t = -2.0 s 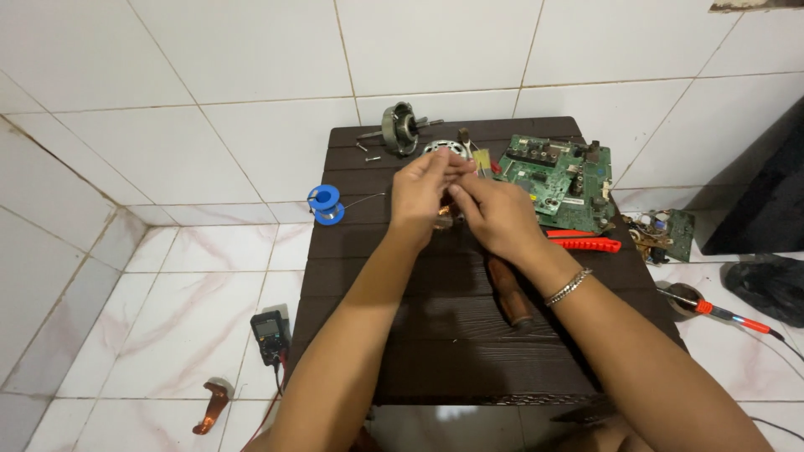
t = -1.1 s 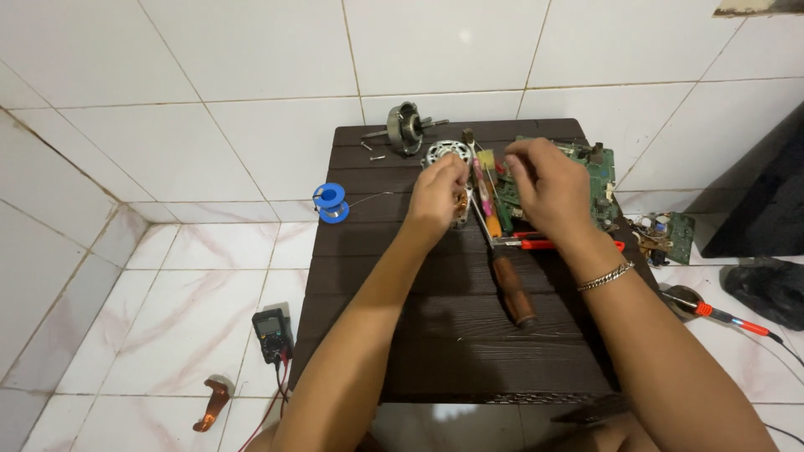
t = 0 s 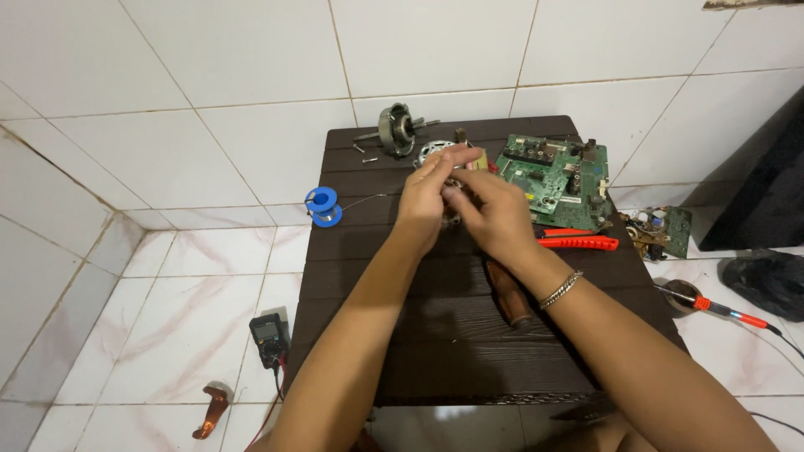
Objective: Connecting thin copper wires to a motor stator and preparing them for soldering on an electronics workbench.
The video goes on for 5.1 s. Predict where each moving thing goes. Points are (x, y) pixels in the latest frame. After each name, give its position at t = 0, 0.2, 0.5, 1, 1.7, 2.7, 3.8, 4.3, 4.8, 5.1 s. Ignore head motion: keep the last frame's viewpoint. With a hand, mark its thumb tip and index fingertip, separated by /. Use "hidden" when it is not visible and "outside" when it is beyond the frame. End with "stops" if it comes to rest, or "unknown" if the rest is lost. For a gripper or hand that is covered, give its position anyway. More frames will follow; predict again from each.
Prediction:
thin copper wire: (451, 180) (453, 182) (456, 185) (460, 189) (479, 157) (457, 184) (482, 177) (470, 170) hidden hidden
red utility knife: (573, 242) (573, 242) (573, 242) (573, 242) (573, 242) (573, 242) (573, 242) (598, 266) (589, 267) (589, 267)
left hand: (449, 157)/(479, 149) (454, 158)/(483, 151) (461, 159)/(485, 158) (424, 151)/(439, 167) (481, 164)/(479, 161) (450, 154)/(484, 163) (474, 166)/(473, 199) (476, 159)/(478, 176) (433, 149)/(468, 154) (436, 150)/(474, 156)
right hand: (447, 192)/(450, 175) (445, 196)/(446, 184) (454, 190)/(455, 192) (480, 205)/(480, 210) (486, 165)/(476, 162) (448, 202)/(447, 201) (494, 183)/(493, 186) (475, 175)/(466, 167) (451, 194)/(445, 181) (443, 203)/(444, 178)

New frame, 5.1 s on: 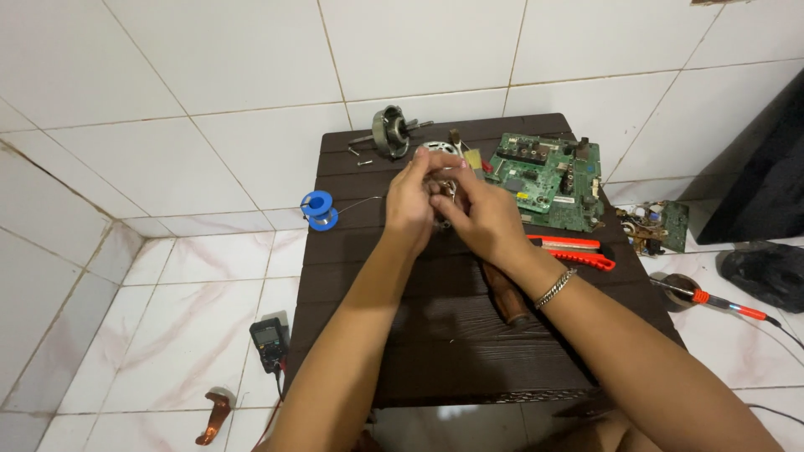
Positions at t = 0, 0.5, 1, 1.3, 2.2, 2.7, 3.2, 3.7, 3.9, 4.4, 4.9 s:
thin copper wire: hidden hidden (478, 169) (466, 160) (453, 177) (446, 188) (452, 185) (450, 185) (449, 187) (448, 193) (445, 213)
left hand: (428, 150)/(465, 155) (399, 145)/(420, 177) (470, 168)/(472, 189) (444, 154)/(445, 187) (450, 176)/(447, 181) (442, 180)/(442, 180) (446, 181)/(445, 179) (435, 184)/(430, 189) (429, 187)/(426, 195) (429, 200)/(428, 204) (427, 205)/(430, 209)
right hand: (436, 202)/(437, 178) (442, 202)/(446, 201) (488, 167)/(486, 162) (491, 161)/(490, 155) (454, 189)/(452, 183) (452, 202)/(452, 202) (457, 204)/(456, 208) (469, 192)/(464, 194) (469, 191)/(466, 192) (466, 191)/(465, 193) (454, 222)/(462, 223)

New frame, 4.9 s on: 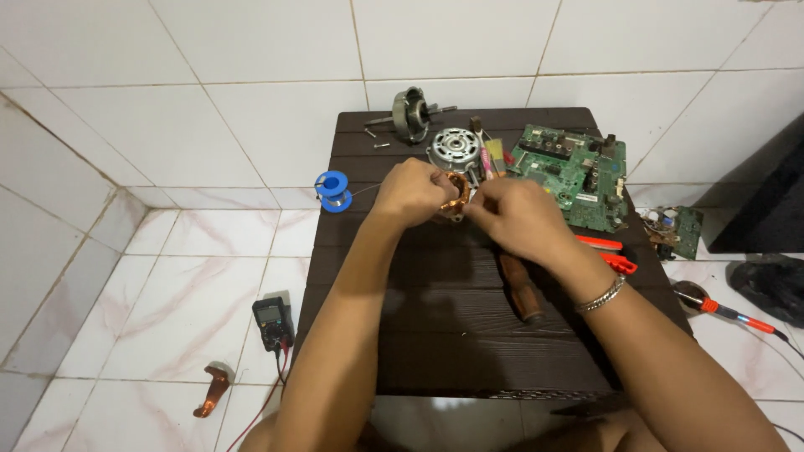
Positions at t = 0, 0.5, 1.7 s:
right hand: (473, 210)/(480, 212) (476, 215)/(479, 208) (455, 226)/(463, 222)

